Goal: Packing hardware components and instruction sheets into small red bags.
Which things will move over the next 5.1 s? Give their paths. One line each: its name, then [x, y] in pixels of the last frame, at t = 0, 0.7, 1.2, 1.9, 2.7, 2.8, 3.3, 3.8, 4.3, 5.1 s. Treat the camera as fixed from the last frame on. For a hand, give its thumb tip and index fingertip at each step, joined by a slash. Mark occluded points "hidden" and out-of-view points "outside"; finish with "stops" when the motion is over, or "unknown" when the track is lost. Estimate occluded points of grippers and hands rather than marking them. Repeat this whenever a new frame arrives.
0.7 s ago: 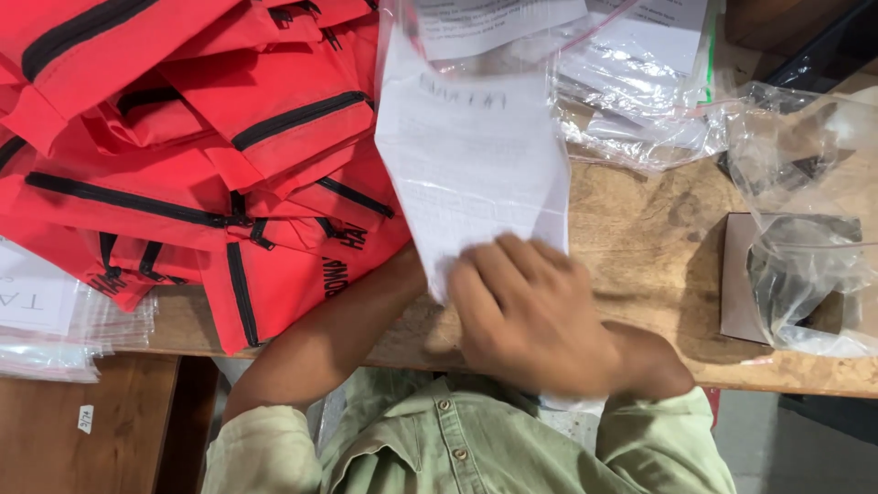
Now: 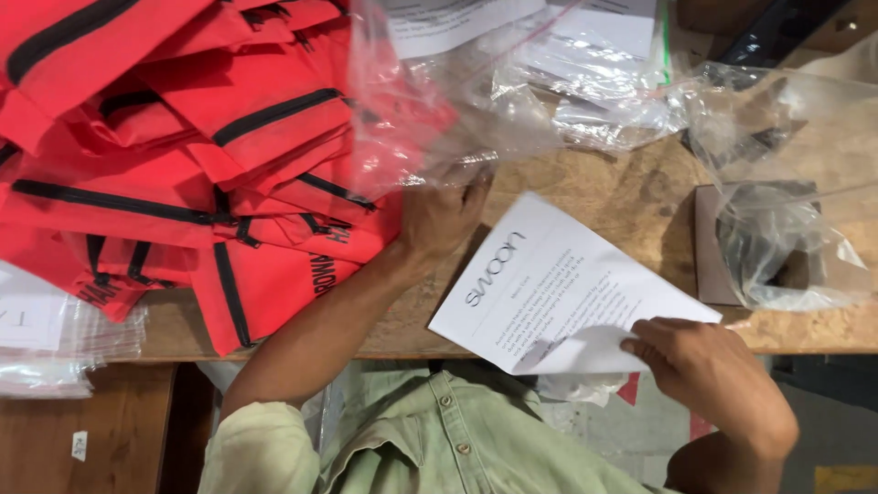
white Swoon instruction sheet: [562, 295] [530, 237] stops
clear plastic zip bag: [439, 107] [523, 211] [578, 266] [573, 261] [572, 340] [557, 332] [652, 42] outside hidden hidden
printed sheets in clear sleeve: [453, 25] [453, 25] [453, 25] [453, 25] [453, 25] [453, 25] [453, 25] [453, 25] outside outside
left hand: [494, 175]/[495, 160] [529, 303]/[557, 289] [521, 409]/[553, 396] [515, 283]/[475, 193] [484, 273]/[491, 259] [485, 263]/[486, 244] [479, 191]/[479, 149] [472, 180]/[473, 163] [479, 178]/[484, 146] [482, 182]/[485, 150]
right hand: [631, 364]/[630, 355] [531, 354]/[545, 282] [625, 286]/[649, 231] [679, 317]/[754, 268] [633, 314]/[659, 280] [629, 308]/[653, 266] [622, 121]/[609, 101] outside outside outside

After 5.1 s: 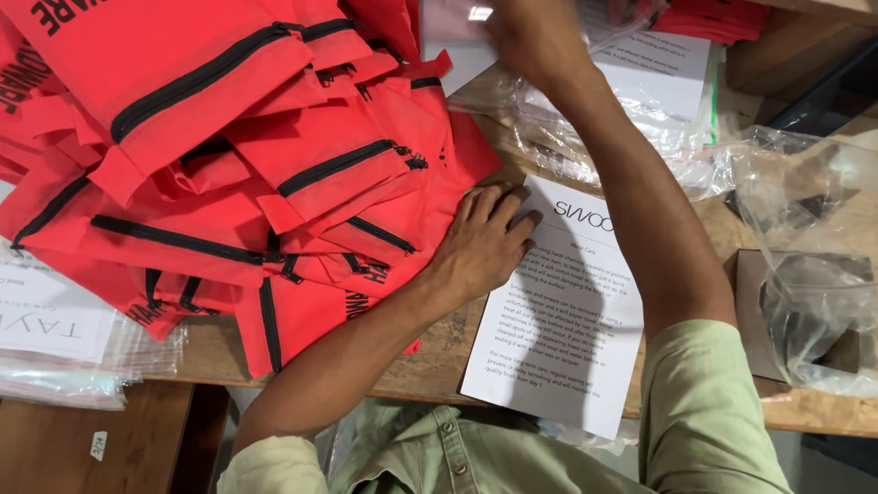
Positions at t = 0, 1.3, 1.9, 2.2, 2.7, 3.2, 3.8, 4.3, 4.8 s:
white Swoon instruction sheet: [562, 305] [562, 305] [567, 293] [561, 305] [547, 306] [617, 297] [569, 283] stops
printed sheets in clear sleeve: [460, 48] [480, 72] [480, 72] [480, 72] [480, 72] hidden hidden hidden hidden
left hand: [526, 246]/[534, 216] [526, 242]/[531, 211] [534, 244]/[539, 201] [534, 251]/[536, 196] [526, 235]/[506, 176] [526, 269]/[540, 238] [526, 270]/[517, 226] [519, 265]/[511, 234] [514, 254]/[521, 221]
right hand: [484, 30]/[494, 25] [490, 132]/[499, 41] [610, 266]/[657, 207] [620, 257]/[623, 232] [615, 300]/[630, 250] [648, 340]/[666, 319] [569, 344]/[551, 305] [561, 345]/[545, 305] [561, 347]/[544, 309]

